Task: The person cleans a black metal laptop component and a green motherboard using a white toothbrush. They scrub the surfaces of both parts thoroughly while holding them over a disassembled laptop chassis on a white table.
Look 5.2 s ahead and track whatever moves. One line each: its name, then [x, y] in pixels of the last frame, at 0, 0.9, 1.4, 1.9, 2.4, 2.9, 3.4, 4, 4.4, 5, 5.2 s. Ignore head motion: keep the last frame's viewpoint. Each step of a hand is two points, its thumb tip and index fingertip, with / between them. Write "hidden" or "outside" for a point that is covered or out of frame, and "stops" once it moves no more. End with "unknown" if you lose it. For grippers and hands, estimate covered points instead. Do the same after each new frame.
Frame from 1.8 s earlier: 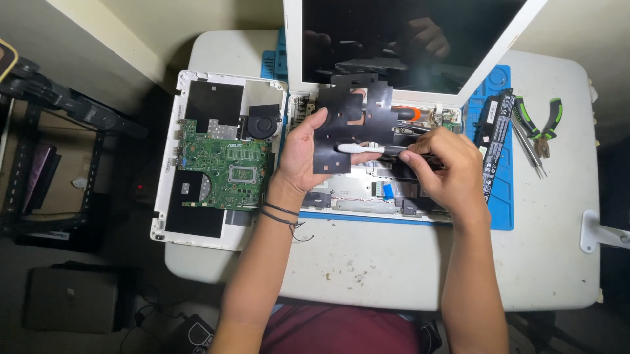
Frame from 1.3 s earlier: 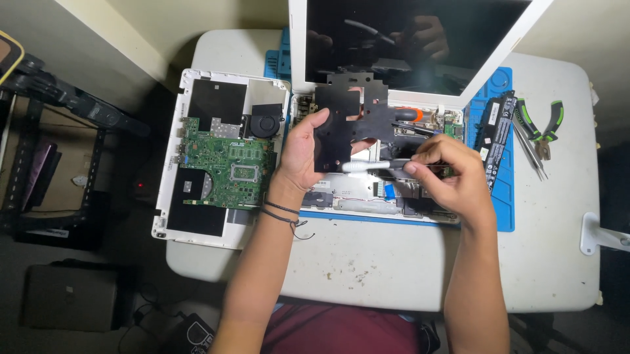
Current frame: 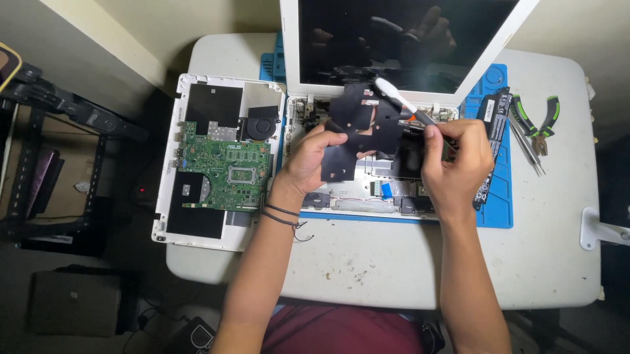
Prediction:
black metal shield plate: [358, 128] [350, 122] [348, 120] [338, 118] [344, 120] [352, 125] [355, 128] [357, 136] [358, 134] [359, 131] [356, 127]
white toothbrush: [413, 110] [391, 140] [408, 144] [424, 136] [440, 130] [390, 152] [415, 114] [363, 133] [386, 112] [394, 116] [409, 110]
left hand: [346, 137]/[348, 128] [334, 123]/[352, 107] [330, 120]/[348, 107] [318, 118]/[338, 114] [326, 124]/[345, 109] [331, 130]/[351, 116] [340, 128]/[360, 114] [340, 148]/[350, 127] [348, 145]/[358, 120] [351, 143]/[360, 117] [328, 139]/[335, 115]
right hand: [433, 124]/[437, 131] [407, 143]/[416, 146] [424, 146]/[434, 149] [445, 139]/[454, 150] [463, 135]/[475, 146] [407, 150]/[417, 155] [436, 125]/[441, 130] [385, 139]/[390, 137] [408, 126]/[408, 128] [417, 131]/[414, 131] [429, 126]/[428, 128]

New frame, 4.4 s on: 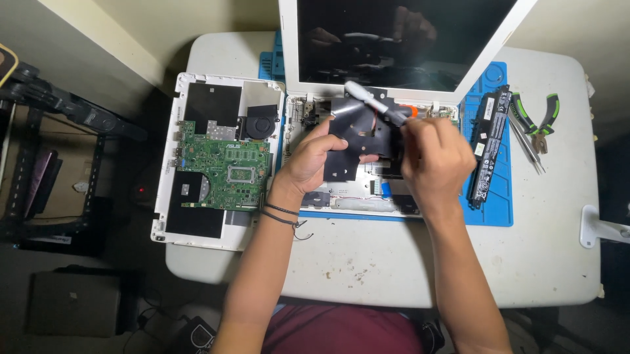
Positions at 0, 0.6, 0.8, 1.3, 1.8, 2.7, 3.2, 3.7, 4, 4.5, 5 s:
white toothbrush: [386, 110] [394, 114] [409, 109] [419, 110] [400, 127] [404, 133] [443, 112] [416, 131] [405, 141] [372, 166] [419, 123]
left hand: [348, 144]/[358, 118] [351, 142]/[360, 116] [328, 138]/[334, 114] [333, 144]/[340, 119] [329, 142]/[336, 118] [325, 114]/[340, 109] [326, 114]/[336, 108] [328, 117]/[339, 111] [326, 119]/[333, 116] [316, 114]/[323, 112] [330, 120]/[337, 115]
right hand: [409, 124]/[408, 126] [417, 129]/[414, 129] [429, 124]/[429, 126] [444, 123]/[441, 123] [421, 132]/[423, 134] [424, 136]/[427, 142] [466, 121]/[465, 123] [436, 133]/[438, 135] [422, 140]/[427, 141] [389, 162]/[395, 163] [442, 127]/[443, 131]

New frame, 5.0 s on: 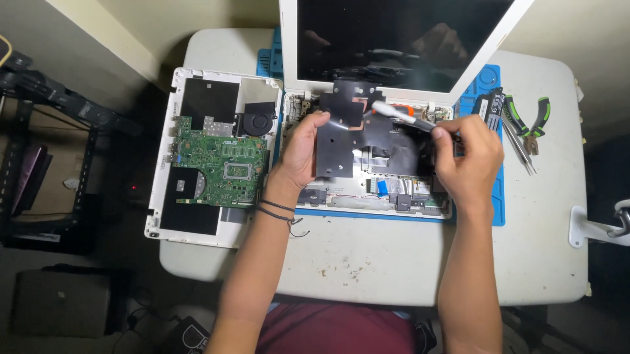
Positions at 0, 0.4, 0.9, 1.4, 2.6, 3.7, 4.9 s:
black metal shield plate: [346, 128] [354, 134] [351, 136] [347, 133] [352, 118] [354, 137] [387, 118]
white toothbrush: [415, 122] [399, 111] [396, 114] [404, 114] [434, 108] [406, 149] hidden
left hand: [327, 117]/[335, 113] [328, 127]/[337, 114] [323, 131]/[328, 119] [341, 121]/[344, 110] [318, 123]/[318, 118] [336, 126]/[331, 124] [365, 142]/[344, 122]
right hand: [438, 126]/[439, 130] [421, 121]/[421, 124] [416, 124]/[413, 125] [426, 122]/[424, 125] [458, 121]/[449, 122] [410, 147]/[411, 145] [419, 134]/[417, 117]

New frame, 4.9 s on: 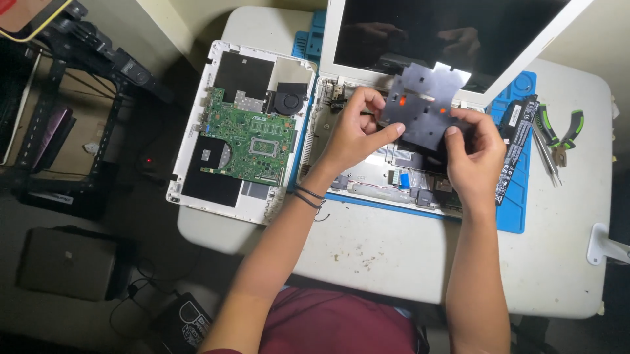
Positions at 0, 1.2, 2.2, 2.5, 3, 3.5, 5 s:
black metal shield plate: [425, 106] [418, 132] stops
left hand: [401, 128]/[381, 106] [382, 153]/[392, 133] [317, 172]/[321, 137] [284, 215]/[303, 139] [304, 196]/[299, 140] [286, 214]/[283, 125] [271, 206]/[274, 138]
right hand: [453, 128]/[454, 111] [330, 162]/[326, 147] [288, 167]/[289, 144] [311, 148]/[310, 126] [326, 155]/[325, 129] [325, 163]/[324, 133] [307, 178]/[303, 108]

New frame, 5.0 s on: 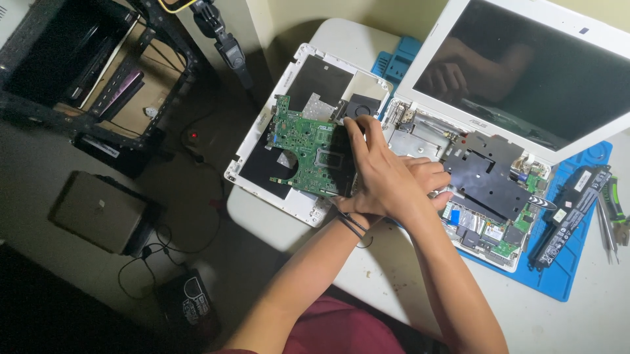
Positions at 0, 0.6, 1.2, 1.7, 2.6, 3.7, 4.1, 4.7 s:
black metal shield plate: [487, 175] [487, 175] [487, 175] [487, 175] [508, 181] [538, 129] [530, 128] [530, 128]
white toothbrush: [539, 202] [539, 202] [539, 202] [539, 202] [539, 202] [539, 202] [512, 185] [548, 167]
green motherboard: [314, 151] [338, 146] [443, 151] [442, 154] [421, 153] [426, 154] [430, 156] [438, 163]
left hand: [334, 209]/[348, 146] [359, 208]/[394, 116] [402, 134]/[401, 136] [415, 121]/[462, 129] [390, 116]/[435, 131] [394, 117]/[431, 125] [394, 117]/[436, 127] [405, 123]/[449, 139]
right hand: [366, 191]/[384, 125] [369, 203]/[397, 112] [446, 213]/[497, 134] [443, 217]/[496, 140] [492, 200]/[520, 177] [522, 168]/[532, 156] [489, 195]/[503, 181] [551, 179]/[538, 168]

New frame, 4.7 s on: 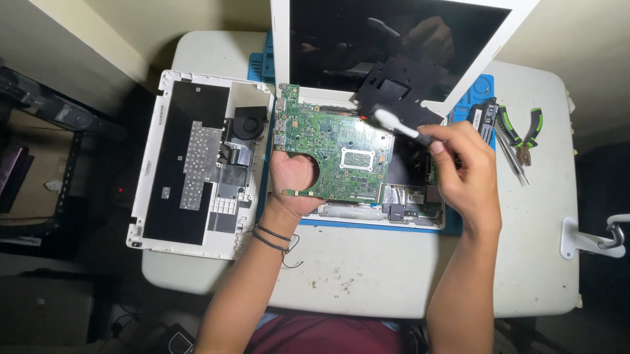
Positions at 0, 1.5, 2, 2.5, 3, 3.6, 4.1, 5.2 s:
white toothbrush: [416, 135] [392, 149] [399, 143] [404, 143] [385, 150] [376, 130] [357, 123] [365, 137]
green motherboard: [337, 152] [338, 152] [336, 150] [336, 153] [336, 152] [341, 153] [340, 154] [349, 168]
left hand: [289, 126]/[339, 125] [288, 124]/[342, 128] [292, 133]/[334, 137] [291, 126]/[340, 125] [291, 113]/[350, 111] [298, 121]/[344, 115] [297, 121]/[341, 116] [281, 121]/[354, 115]
right hand: [435, 138]/[420, 131] [411, 142]/[408, 144] [421, 138]/[420, 142] [427, 138]/[424, 141] [408, 144]/[408, 147] [403, 124]/[401, 126] [388, 123]/[379, 122] [390, 133]/[385, 135]

